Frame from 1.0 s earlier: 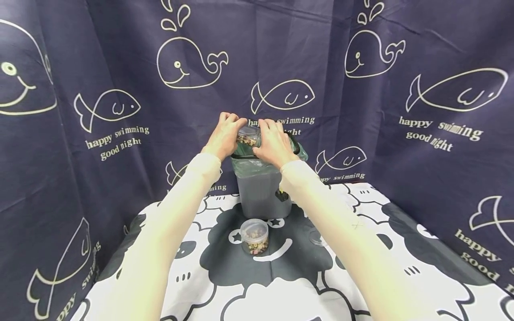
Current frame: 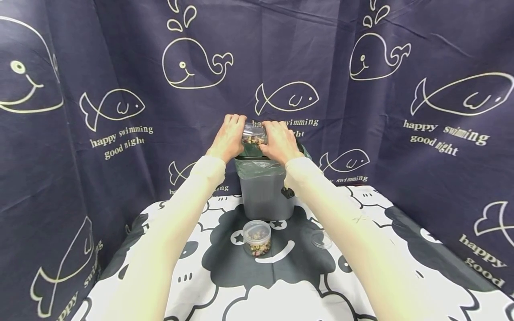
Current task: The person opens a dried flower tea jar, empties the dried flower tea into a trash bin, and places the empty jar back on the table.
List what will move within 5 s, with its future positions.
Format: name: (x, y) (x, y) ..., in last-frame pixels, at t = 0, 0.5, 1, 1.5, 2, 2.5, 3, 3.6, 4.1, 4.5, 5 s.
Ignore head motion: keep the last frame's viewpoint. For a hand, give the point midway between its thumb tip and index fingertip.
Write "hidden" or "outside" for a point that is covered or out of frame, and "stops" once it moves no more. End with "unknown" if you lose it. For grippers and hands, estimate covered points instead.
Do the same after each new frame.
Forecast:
left hand: (246, 131) (239, 125) (244, 125) (246, 120) (250, 115) (254, 113) (248, 121) (247, 124) (254, 130) stops

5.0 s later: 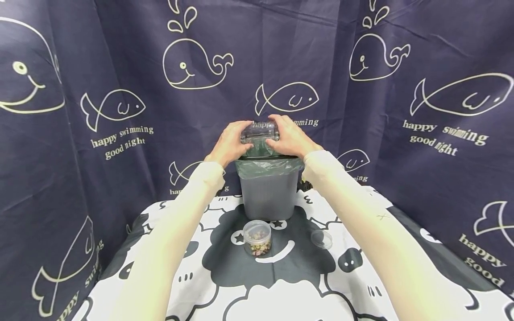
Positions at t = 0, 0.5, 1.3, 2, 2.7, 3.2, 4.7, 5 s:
tall clear plastic jar: (259, 132) (250, 126) (252, 125) (281, 161) (300, 208) (301, 217) (301, 225) (301, 227)
left hand: (256, 133) (247, 129) (255, 132) (288, 174) (306, 217) (307, 226) (307, 235) (307, 234)
right hand: (273, 128) (290, 120) (326, 159) (321, 197) (321, 220) (318, 231) (321, 240) (322, 240)

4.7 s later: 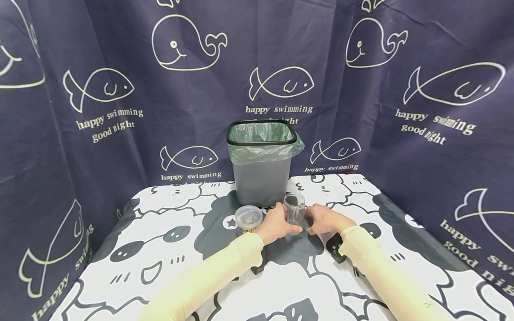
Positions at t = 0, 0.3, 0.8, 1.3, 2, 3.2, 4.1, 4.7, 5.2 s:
tall clear plastic jar: (294, 212) (294, 214) (285, 222) stops
short clear jar of dried flower tea: (249, 223) (249, 223) (249, 223) (249, 223) (249, 223) (247, 225) (245, 221) (235, 208) (228, 197)
translucent round jar lid: (248, 215) (248, 215) (248, 215) (248, 215) (249, 215) (249, 215) (247, 212) (238, 199) (234, 189)
left hand: (299, 221) (299, 221) (288, 195) (251, 189) (253, 223) (253, 225) (251, 221) (242, 208) (236, 197)
right hand: (312, 226) (312, 226) (319, 205) (300, 171) (269, 180) (259, 194) (260, 194) (263, 190) (261, 189)

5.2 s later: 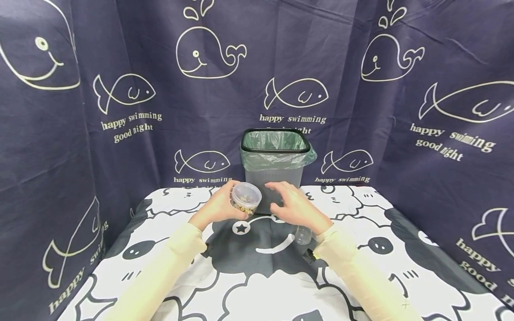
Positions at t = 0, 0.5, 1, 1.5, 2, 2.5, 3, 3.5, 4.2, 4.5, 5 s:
short clear jar of dried flower tea: (244, 201) (248, 198) (252, 202) stops
translucent round jar lid: (247, 193) (254, 193) (260, 198) stops
left hand: (249, 202) (252, 200) (257, 205) (259, 206) (260, 207) (262, 208) (261, 209) (260, 209) stops
right hand: (274, 195) (268, 193) (264, 192) stops

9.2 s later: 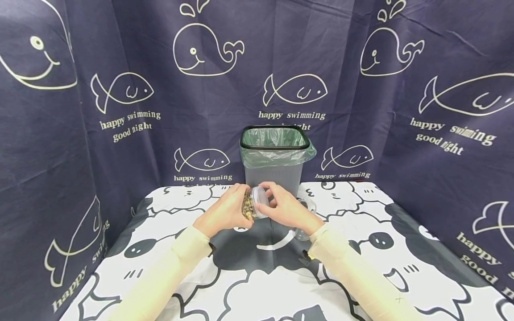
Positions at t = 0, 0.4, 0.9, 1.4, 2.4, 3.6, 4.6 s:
short clear jar of dried flower tea: (251, 203) (251, 203) (250, 203) (251, 202) (245, 195) (233, 184) (230, 183)
translucent round jar lid: (260, 201) (260, 199) (261, 200) (262, 200) (269, 195) (263, 229) (264, 232)
left hand: (255, 208) (255, 208) (256, 207) (255, 208) (247, 199) (236, 189) (232, 187)
right hand: (263, 196) (263, 197) (263, 199) (264, 201) (270, 195) (266, 228) (267, 234)

